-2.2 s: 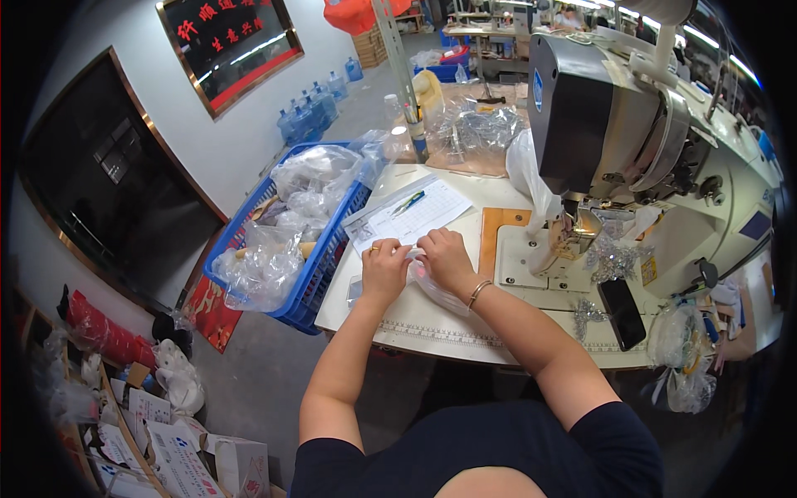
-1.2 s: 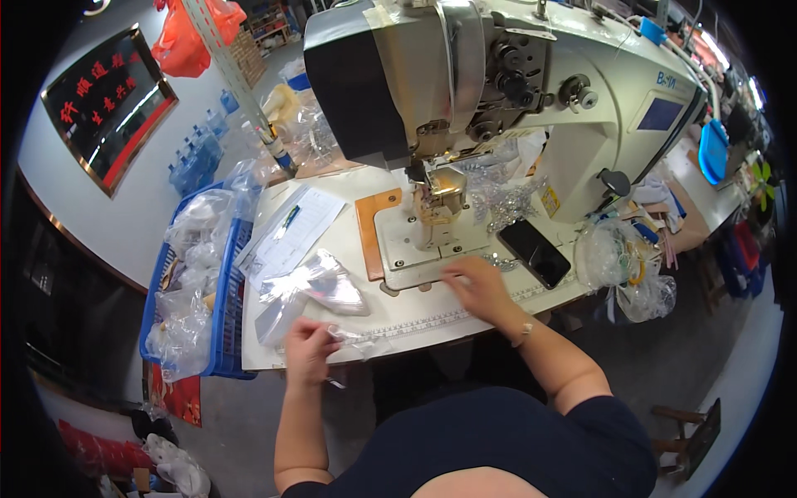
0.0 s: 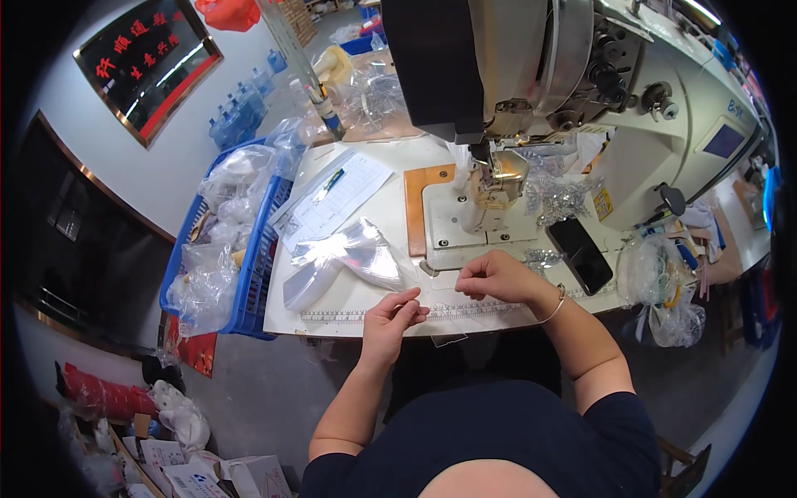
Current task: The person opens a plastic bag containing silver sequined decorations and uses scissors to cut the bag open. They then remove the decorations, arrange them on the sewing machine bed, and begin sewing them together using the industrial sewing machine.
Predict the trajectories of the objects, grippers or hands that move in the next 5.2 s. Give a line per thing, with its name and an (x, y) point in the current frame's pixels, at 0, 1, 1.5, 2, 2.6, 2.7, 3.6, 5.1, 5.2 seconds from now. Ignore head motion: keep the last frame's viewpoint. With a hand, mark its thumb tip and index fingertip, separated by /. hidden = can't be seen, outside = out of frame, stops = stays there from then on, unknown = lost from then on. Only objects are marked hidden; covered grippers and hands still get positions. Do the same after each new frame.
silver rhinestone butterfly decoration: (539, 260) (539, 270) (495, 305) (459, 283) (468, 292) (472, 302) (458, 292) (455, 278) (456, 279)
clear plastic shoe upper piece: (441, 311) (438, 281) (448, 281) (466, 287) (468, 290) (467, 292) (457, 296) (455, 284) (455, 283)
left hand: (414, 303)/(418, 292) (418, 285)/(430, 259) (440, 283)/(448, 263) (436, 281)/(448, 262) (439, 287)/(445, 264) (438, 286)/(443, 264) (453, 301)/(458, 279) (449, 293)/(454, 274) (452, 293)/(451, 270)
right hand: (460, 288)/(463, 292) (535, 287)/(536, 254) (518, 298)/(492, 297) (478, 292)/(489, 261) (466, 308)/(476, 288) (468, 314)/(476, 297) (475, 294)/(473, 281) (468, 289)/(470, 253) (471, 296)/(482, 239)

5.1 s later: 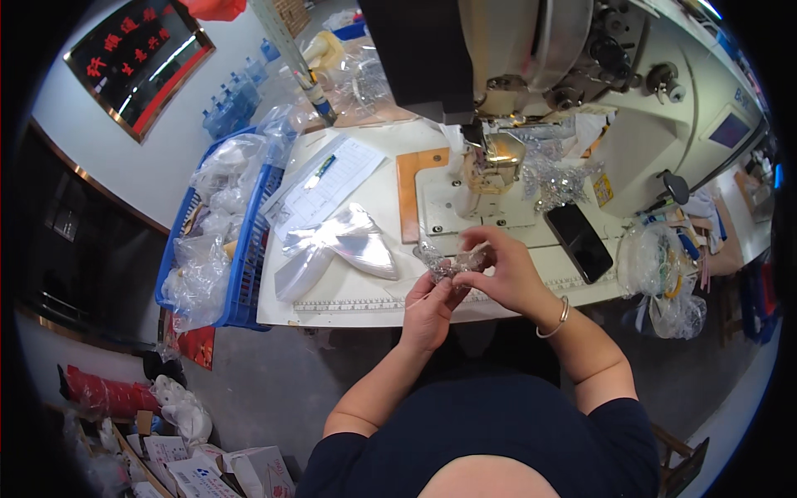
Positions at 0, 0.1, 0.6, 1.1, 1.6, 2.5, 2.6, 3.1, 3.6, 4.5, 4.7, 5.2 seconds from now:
silver rhinestone butterfly decoration: (450, 265) (451, 267) (457, 274) (459, 305) (469, 311) (465, 303) (465, 303) (465, 305) (466, 305) stops
clear plastic shoe upper piece: (450, 273) (449, 272) (456, 278) (446, 308) (466, 311) (463, 304) (463, 304) (463, 305) (463, 305) (462, 302) (464, 301) (456, 292)
left hand: (444, 282)/(449, 262) (446, 281)/(445, 258) (446, 287)/(446, 260) (429, 322)/(424, 304) (455, 328)/(452, 312) (455, 306)/(451, 290) (454, 304)/(450, 289) (452, 304)/(449, 291) (446, 323)/(459, 308) (461, 332)/(462, 309) (467, 338)/(470, 310) (459, 325)/(465, 301)
right hand: (462, 278)/(464, 240) (465, 285)/(477, 225) (472, 282)/(479, 243) (474, 307)/(470, 284) (486, 320)/(484, 296) (480, 305)/(482, 285) (479, 306)/(482, 286) (477, 307)/(481, 287) (475, 305)/(480, 283) (488, 304)/(491, 283) (487, 303)/(489, 279) (492, 306)/(485, 299)

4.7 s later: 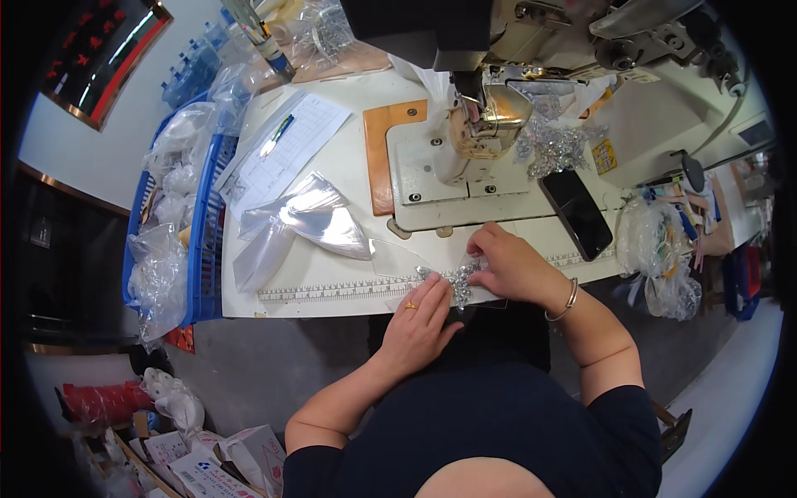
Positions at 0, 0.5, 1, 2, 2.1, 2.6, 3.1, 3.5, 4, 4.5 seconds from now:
silver rhinestone butterfly decoration: (456, 281) (457, 281) (403, 247) (429, 270) (433, 270) (439, 283) (441, 282) (442, 282) (443, 282) (435, 274)
clear plastic shoe upper piece: (448, 280) (439, 271) (408, 250) (433, 273) (436, 274) (450, 305) (449, 290) (449, 290) (450, 290) (444, 283)
left hand: (454, 321)/(456, 291) (444, 306)/(451, 281) (392, 262)/(399, 250) (405, 270)/(412, 245) (409, 273)/(417, 247) (419, 278)/(426, 256) (420, 281)/(428, 258) (421, 283)/(429, 261) (420, 287)/(429, 263) (437, 284)/(424, 260)
right hand: (475, 280)/(477, 254) (482, 288)/(475, 282) (472, 245)/(486, 238) (462, 296)/(461, 291) (453, 286)/(452, 281) (463, 309)/(459, 301) (461, 293)/(449, 254) (461, 291)/(451, 255) (460, 290)/(450, 255) (458, 287)/(461, 245)

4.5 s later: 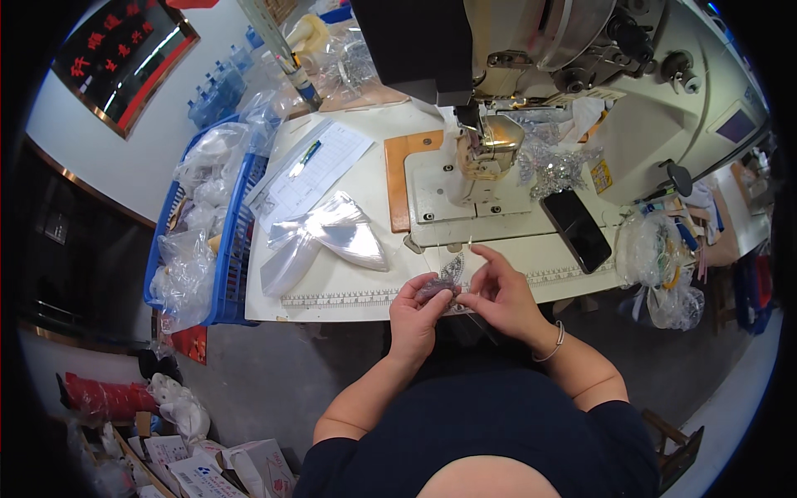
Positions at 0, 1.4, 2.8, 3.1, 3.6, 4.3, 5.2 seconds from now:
silver rhinestone butterfly decoration: (445, 284) (436, 288) (416, 257) (428, 251) (433, 258) (468, 278) (449, 255)
clear plastic shoe upper piece: (453, 293) (443, 298) (422, 261) (434, 249) (449, 267) (469, 257) (449, 251)
left hand: (446, 294)/(435, 272) (417, 282)/(426, 278) (412, 265)/(402, 252) (427, 257)/(416, 244) (424, 256)/(414, 246) (444, 320)/(404, 281) (440, 272)/(427, 242)
right hand: (465, 295)/(469, 257) (457, 295)/(460, 291) (475, 270)/(485, 259) (445, 275)/(458, 252) (443, 308)/(450, 265) (490, 281)/(483, 282) (480, 251)/(478, 231)

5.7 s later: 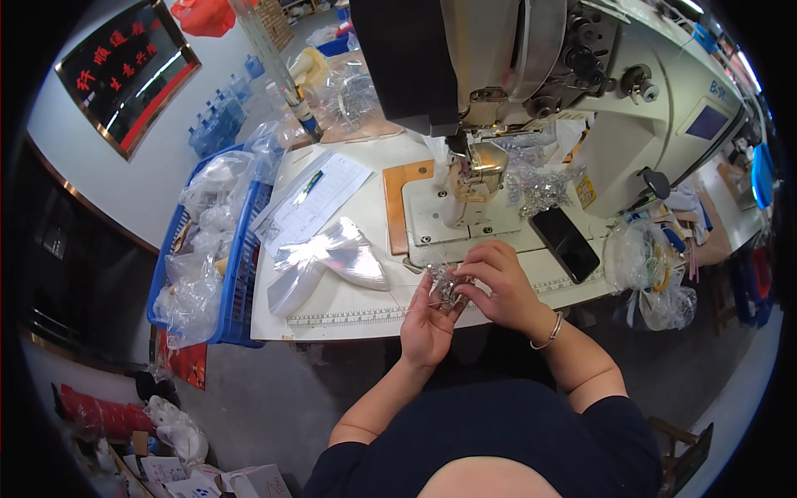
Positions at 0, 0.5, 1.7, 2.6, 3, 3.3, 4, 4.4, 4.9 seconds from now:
silver rhinestone butterfly decoration: (446, 285) (447, 286) (433, 277) (429, 277) (430, 276) (426, 280) (459, 278) (451, 290) (442, 282)
left hand: (419, 289)/(434, 267) (440, 300)/(434, 272) (429, 289)/(418, 272) (424, 284)/(413, 271) (424, 286)/(412, 272) (424, 291)/(413, 275) (471, 323)/(452, 279) (435, 305)/(450, 274) (441, 292)/(437, 275)
right hand: (463, 291)/(460, 274) (463, 293)/(462, 278) (470, 272)/(477, 266) (447, 278)/(458, 269) (449, 278)/(462, 270) (448, 289)/(449, 274) (471, 273)/(451, 271) (473, 274)/(449, 275) (461, 278)/(439, 277)

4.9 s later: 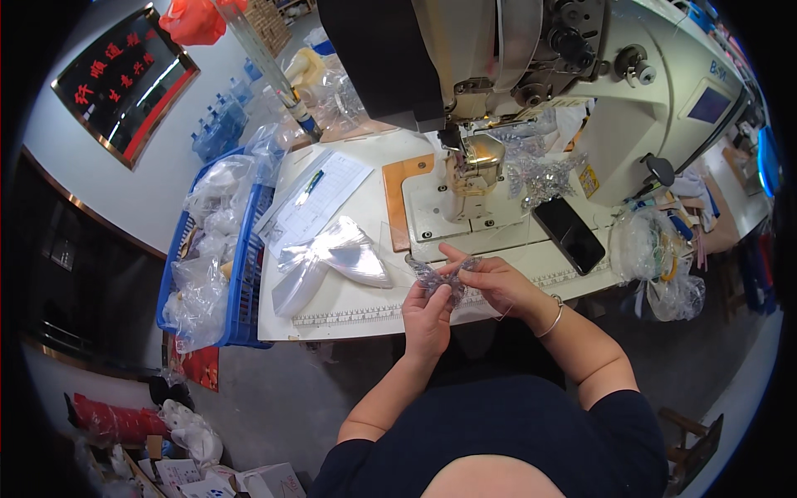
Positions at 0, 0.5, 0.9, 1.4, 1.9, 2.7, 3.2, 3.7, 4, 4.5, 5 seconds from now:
silver rhinestone butterfly decoration: (443, 278) (443, 271) (457, 272) (464, 201) (459, 178) (462, 172) (461, 173) (462, 171) (465, 168) (462, 236) (428, 250)
clear plastic shoe upper piece: (443, 278) (446, 273) (457, 269) (457, 196) (459, 174) (469, 167) (467, 169) (470, 167) (472, 163) (456, 229) (431, 246)
left hand: (444, 288)/(439, 271) (446, 273)/(437, 271) (459, 295)/(453, 266) (453, 215)/(439, 183) (441, 180)/(437, 176) (436, 160)/(428, 157) (435, 160)/(427, 156) (434, 156)/(426, 151) (433, 154)/(429, 149) (441, 243)/(440, 218) (429, 253)/(422, 235)
right hand: (462, 274)/(441, 273) (467, 276)/(467, 266) (473, 261)/(479, 262) (477, 189)/(485, 191) (480, 163)/(490, 168) (471, 146)/(492, 137) (472, 148)/(495, 141) (480, 149)/(484, 142) (476, 145)/(484, 149) (501, 217)/(497, 223) (555, 243)/(554, 242)

